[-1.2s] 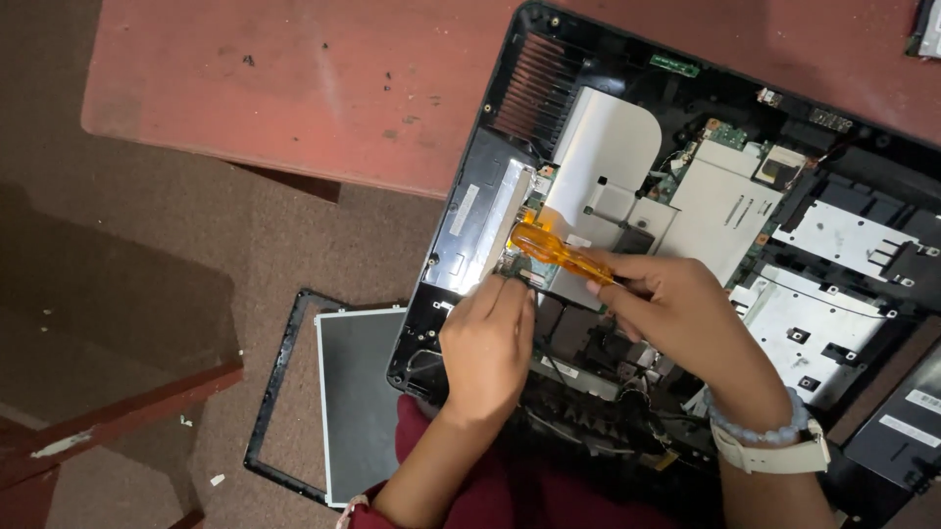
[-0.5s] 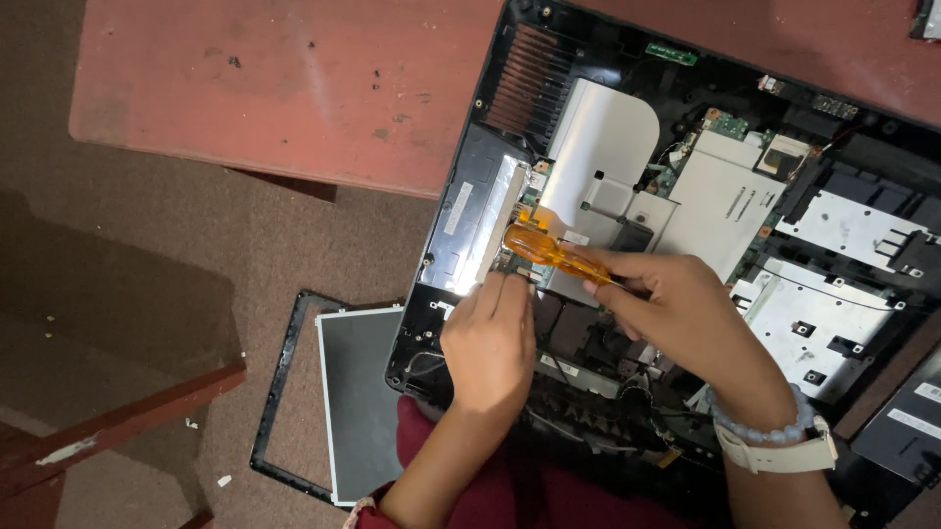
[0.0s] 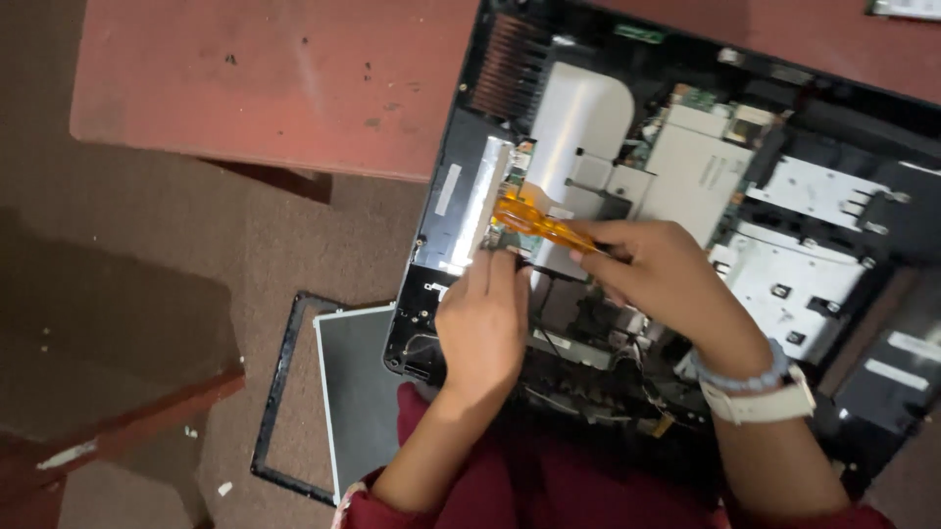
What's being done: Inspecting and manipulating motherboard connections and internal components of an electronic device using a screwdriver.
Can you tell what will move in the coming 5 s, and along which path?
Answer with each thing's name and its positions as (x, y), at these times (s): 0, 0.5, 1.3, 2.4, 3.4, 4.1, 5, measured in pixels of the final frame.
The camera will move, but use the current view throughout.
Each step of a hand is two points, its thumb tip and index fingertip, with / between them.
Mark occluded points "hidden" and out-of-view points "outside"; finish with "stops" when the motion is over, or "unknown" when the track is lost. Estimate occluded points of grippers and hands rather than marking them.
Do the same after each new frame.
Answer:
orange-handled screwdriver: (570, 238) (476, 379) (444, 377) (447, 225) (554, 261) (498, 294) (294, 299)
thin black cable with white connector: (547, 272) (551, 270) (558, 266) (538, 206) (600, 257) (585, 282) (547, 265)
left hand: (522, 270)/(512, 265) (493, 419)/(522, 376) (468, 391)/(456, 381) (471, 251)/(473, 244) (551, 294)/(554, 288) (517, 338)/(518, 322) (312, 303)/(335, 305)
right hand: (579, 258)/(562, 225) (519, 436)/(507, 404) (577, 278)/(576, 298) (536, 252)/(527, 243) (549, 316)/(559, 309) (555, 321)/(559, 324) (518, 306)/(523, 310)

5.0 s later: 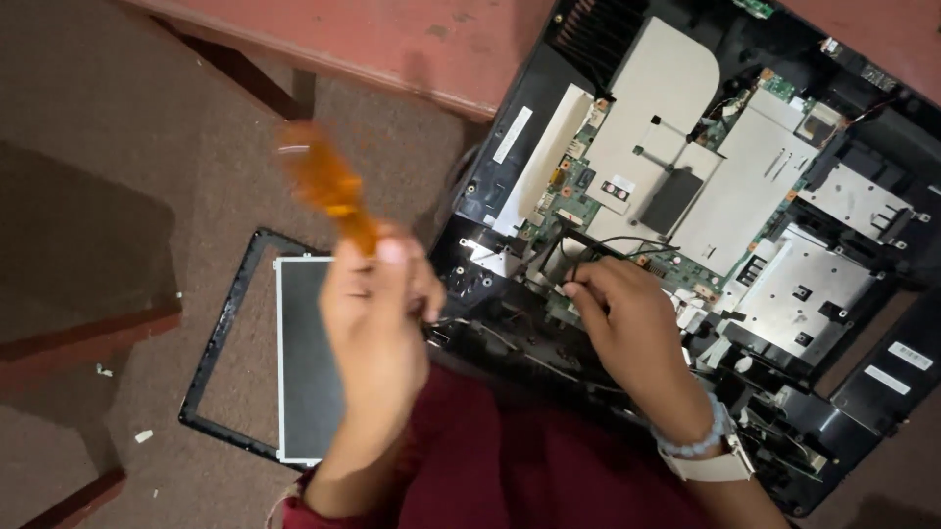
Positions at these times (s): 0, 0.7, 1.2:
orange-handled screwdriver: (357, 232) (106, 296) (371, 278)
left hand: (384, 240)/(400, 248) (65, 300)/(146, 294) (402, 281)/(384, 286)

